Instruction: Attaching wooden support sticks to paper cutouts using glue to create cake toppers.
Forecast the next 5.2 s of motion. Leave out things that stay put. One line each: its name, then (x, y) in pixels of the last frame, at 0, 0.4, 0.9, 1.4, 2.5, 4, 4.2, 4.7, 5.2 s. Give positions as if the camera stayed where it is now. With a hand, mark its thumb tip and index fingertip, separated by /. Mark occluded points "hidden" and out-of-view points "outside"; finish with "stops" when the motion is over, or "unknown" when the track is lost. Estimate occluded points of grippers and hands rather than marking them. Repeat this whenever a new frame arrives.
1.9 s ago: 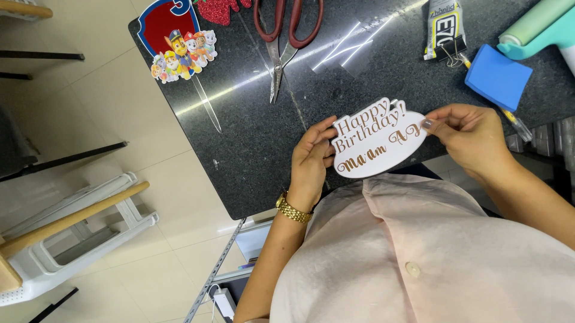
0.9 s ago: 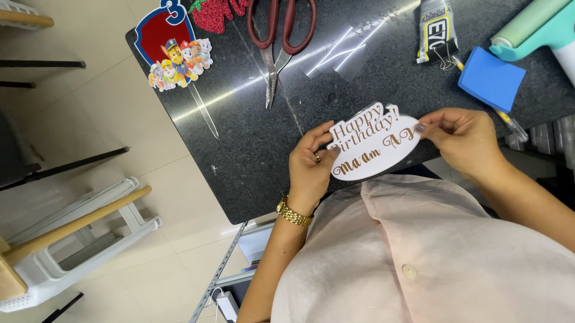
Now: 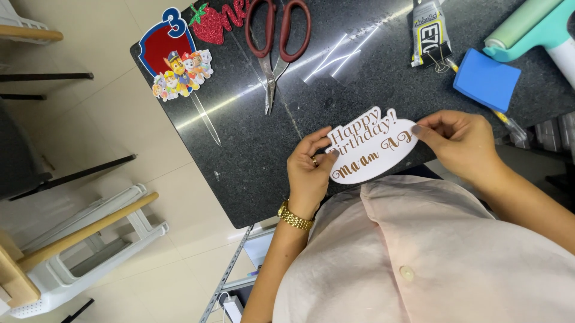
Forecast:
left hand: (336, 152)/(329, 130) (335, 154)/(328, 131) (329, 154)/(322, 131) (326, 154)/(320, 130) (329, 153)/(322, 126) (332, 170)/(321, 134) (334, 169)/(325, 141) (331, 167)/(323, 140) (327, 163)/(312, 130)
right hand: (415, 128)/(417, 131) (413, 129)/(414, 130) (409, 132)/(409, 128) (407, 135)/(410, 129) (413, 130)/(417, 124) (420, 129)/(423, 124) (418, 128)/(420, 123) (415, 127)/(419, 122) (416, 123)/(418, 117)

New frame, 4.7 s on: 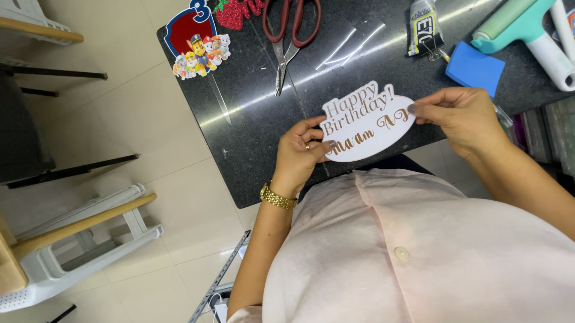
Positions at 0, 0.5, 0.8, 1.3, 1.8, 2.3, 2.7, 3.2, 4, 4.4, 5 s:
white Happy Birthday paper cutout: (367, 124) (364, 117) (361, 110) (359, 108) (361, 112) (360, 112) (359, 113) (356, 126) (348, 122) stops
left hand: (333, 143)/(326, 119) (329, 137)/(317, 107) (322, 132)/(309, 100) (323, 131)/(310, 101) (326, 132)/(315, 101) (323, 131)/(312, 100) (324, 131)/(313, 102) (323, 115)/(323, 109) (321, 108)/(316, 96) (350, 136)/(333, 102) (288, 148)/(259, 117)
right hand: (411, 108)/(414, 104) (411, 104)/(413, 99) (410, 100)/(416, 91) (410, 99)/(416, 79) (397, 95)/(394, 86) (384, 94)/(384, 77) (384, 95)/(385, 79) (364, 103)/(361, 94) (357, 98)/(356, 89) (340, 140)/(339, 97) (328, 168)/(319, 120)

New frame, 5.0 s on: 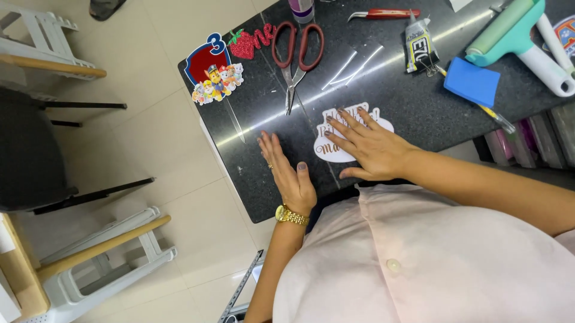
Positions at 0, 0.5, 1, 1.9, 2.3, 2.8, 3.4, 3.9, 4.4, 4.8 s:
white Happy Birthday paper cutout: (350, 135) (352, 130) (353, 134) (351, 132) (352, 124) (350, 134) (361, 153) (356, 150) (323, 146) (324, 145)
left hand: (298, 161)/(270, 134) (311, 146)/(289, 120) (362, 145)/(347, 111) (321, 151)/(294, 119) (310, 151)/(283, 125) (357, 161)/(336, 120) (372, 180)/(360, 146) (375, 180)/(369, 155) (324, 161)/(297, 147) (311, 153)/(303, 141)
right hand: (337, 179)/(325, 134) (325, 186)/(314, 144) (359, 163)/(359, 115) (328, 177)/(319, 133) (322, 182)/(308, 143) (356, 173)/(344, 117) (370, 179)/(361, 148) (392, 175)/(374, 166) (439, 106)/(432, 98) (453, 94)/(447, 85)

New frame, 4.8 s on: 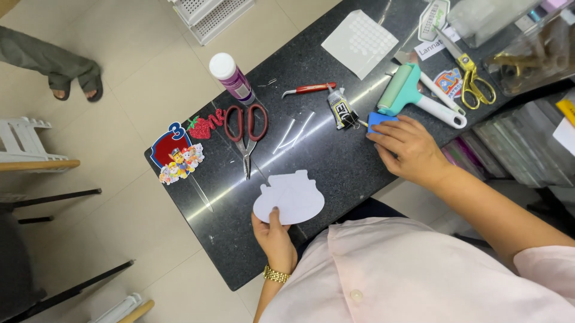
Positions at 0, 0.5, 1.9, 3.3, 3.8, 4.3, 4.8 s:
white Happy Birthday paper cutout: (288, 198) (299, 193) (301, 189) (306, 190) stops
left hand: (274, 210)/(266, 200) (292, 210)/(263, 198) (328, 167)/(325, 163) outside (357, 87)/(366, 85) (300, 146)/(304, 150) (266, 212)/(263, 210)
right hand: (377, 143)/(369, 137) (434, 64)/(429, 54) outside outside outside outside unknown

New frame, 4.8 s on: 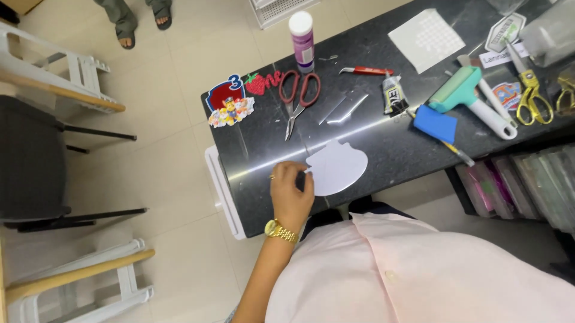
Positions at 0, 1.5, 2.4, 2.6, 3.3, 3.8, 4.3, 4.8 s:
glue tube with binder clip: (394, 94) (384, 153) (341, 165) (341, 166) (345, 172) (348, 176) (350, 172) (395, 118)
left hand: (308, 173)/(307, 169) (328, 182)/(309, 159) (337, 186)/(311, 157) (337, 187)/(311, 157) (336, 187)/(310, 158) (336, 187)/(310, 158) (337, 187)/(311, 158) (327, 178)/(307, 158)

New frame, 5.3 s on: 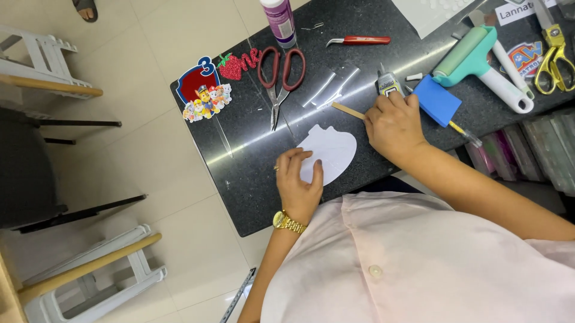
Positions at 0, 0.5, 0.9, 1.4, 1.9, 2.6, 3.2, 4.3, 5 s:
white Happy Birthday paper cutout: (327, 153) (310, 154) stops
glue tube with binder clip: (389, 87) (389, 87) (391, 91) (391, 89) (391, 87) (392, 87) (388, 82) (377, 80) (377, 80)
small white glue cap: (414, 77) (414, 77) (406, 55) (380, 53) (379, 56) (378, 56) (378, 62) (372, 70) (372, 70)
flat wooden stick: (361, 117) (348, 136) (361, 107) (364, 93) (364, 93) (365, 93) (363, 93) (338, 126) (338, 127)
left hand: (317, 161)/(312, 154) (348, 108)/(360, 108) (394, 91)/(368, 92) (398, 88)/(373, 88) (398, 88)/(373, 88) (399, 88)/(373, 88) (398, 85)/(372, 84) (333, 145)/(342, 144) (333, 149)/(341, 147)
right hand: (367, 118)/(370, 117) (375, 105)/(368, 105) (409, 58)/(403, 54) (377, 46)/(375, 45) (377, 51)/(374, 49) (375, 52)/(373, 51) (377, 49)/(373, 53) (342, 107)/(331, 111) (341, 109)/(330, 115)

